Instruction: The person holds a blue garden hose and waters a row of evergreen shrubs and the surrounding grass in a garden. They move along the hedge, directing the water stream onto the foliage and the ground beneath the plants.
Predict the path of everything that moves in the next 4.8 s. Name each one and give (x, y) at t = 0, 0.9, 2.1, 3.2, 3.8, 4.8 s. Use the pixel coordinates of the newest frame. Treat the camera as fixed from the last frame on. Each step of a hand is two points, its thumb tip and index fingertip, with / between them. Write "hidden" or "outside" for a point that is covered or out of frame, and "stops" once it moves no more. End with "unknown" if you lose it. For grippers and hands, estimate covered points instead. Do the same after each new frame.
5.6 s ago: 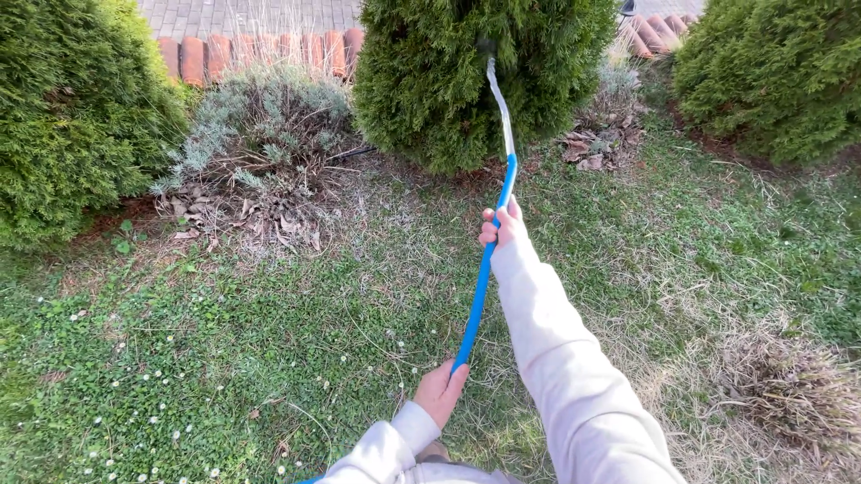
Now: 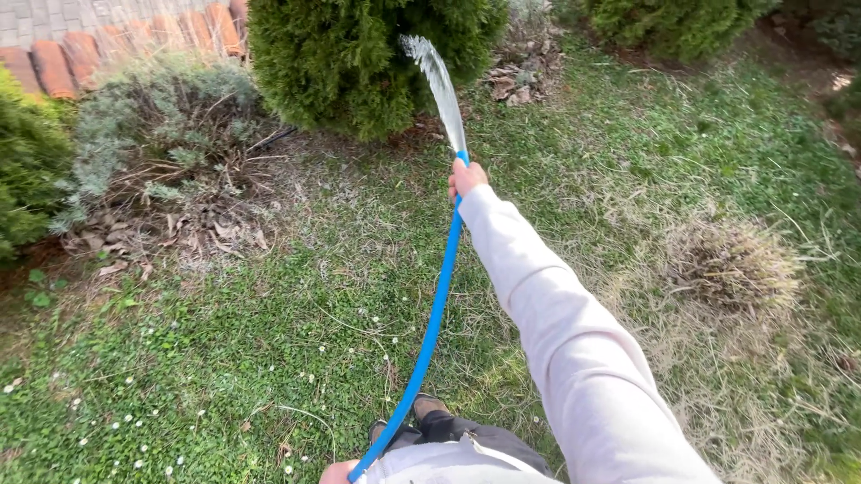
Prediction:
blue garden hose: (436, 316) (420, 300) (429, 304) (429, 307) (428, 313) (370, 343)
left hand: (386, 471)/(380, 477) (385, 393)/(385, 409) (409, 400)/(393, 428) (407, 405)/(390, 432) (404, 412)/(385, 439) (392, 431)/(376, 465)
right hand: (458, 160)/(456, 171) (436, 189)/(432, 189) (437, 165)/(447, 148) (442, 173)/(452, 157) (441, 181)/(451, 165) (296, 218)/(295, 197)

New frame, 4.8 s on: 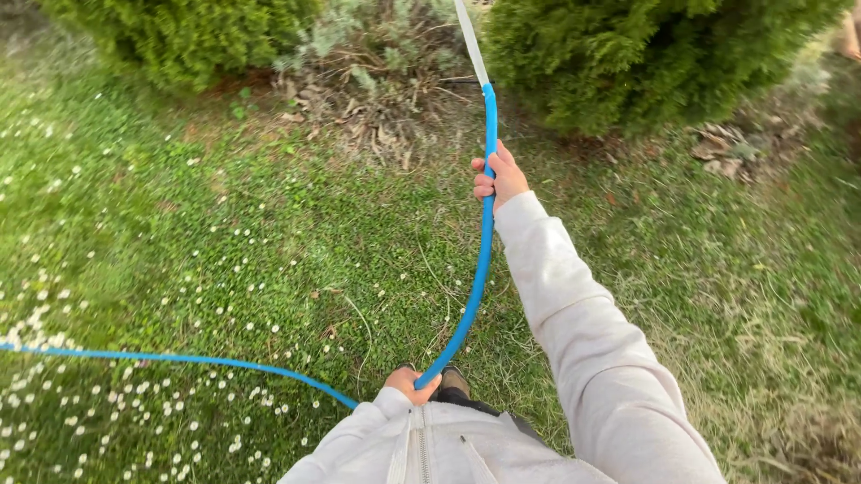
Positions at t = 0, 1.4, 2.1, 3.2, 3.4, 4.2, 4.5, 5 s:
blue garden hose: (476, 296) (473, 293) (474, 294) (579, 351) (600, 359) (719, 416) outside outside
left hand: (441, 377)/(415, 392) (441, 379)/(421, 400) (441, 379)/(421, 399) (393, 377)/(373, 384) (396, 381)/(381, 392) (431, 413)/(429, 417) (614, 411)/(569, 429) outside
right hand: (491, 155)/(498, 136) (474, 166)/(476, 153) (478, 168)/(483, 153) (763, 273)/(783, 263) (789, 275)/(801, 264) outside outside outside

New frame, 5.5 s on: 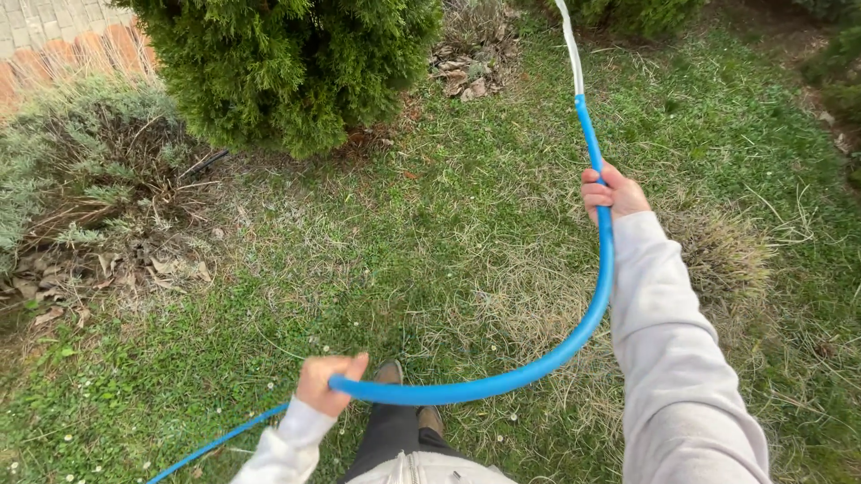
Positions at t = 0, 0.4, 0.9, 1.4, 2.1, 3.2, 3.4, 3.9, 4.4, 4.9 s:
blue garden hose: (558, 356) (495, 336) (467, 316) (470, 306) stops
left hand: (365, 360)/(350, 397) (340, 381)/(312, 406) (329, 356)/(311, 381) (339, 352)/(340, 370) (351, 350)/(334, 376) (349, 349)/(338, 377) (347, 352)/(332, 378) (347, 350)/(344, 372) (349, 355)/(332, 378) (349, 354)/(335, 377)
right hand: (600, 166)/(593, 159) (543, 166)/(535, 154) (530, 151)/(527, 139) (527, 140)/(523, 130) (535, 133)/(533, 126) (527, 135)/(525, 123) (527, 134)/(523, 122) (533, 135)/(532, 124) stops

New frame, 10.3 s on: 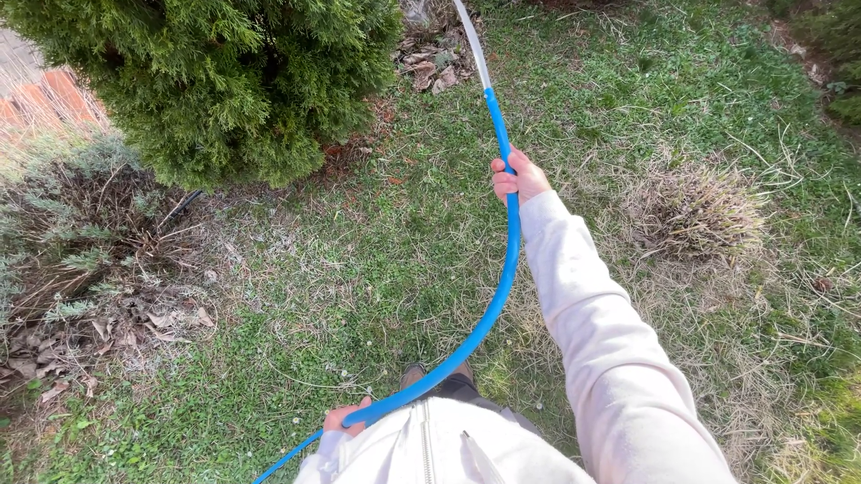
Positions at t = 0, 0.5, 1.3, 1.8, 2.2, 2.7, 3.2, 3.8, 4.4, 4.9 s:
left hand: (371, 400)/(358, 429) (369, 402)/(365, 430) (369, 401)/(360, 429) (369, 401)/(365, 429) (370, 402)/(362, 431) (368, 400)/(362, 429) (368, 401)/(369, 425) (368, 402)/(371, 419) stops
right hand: (510, 152)/(505, 145) (509, 152)/(504, 143) (516, 150)/(513, 140) (516, 153)/(512, 145) (509, 151)/(505, 143) (514, 142)/(508, 128) (514, 151)/(510, 138) (512, 158)/(509, 150) stops

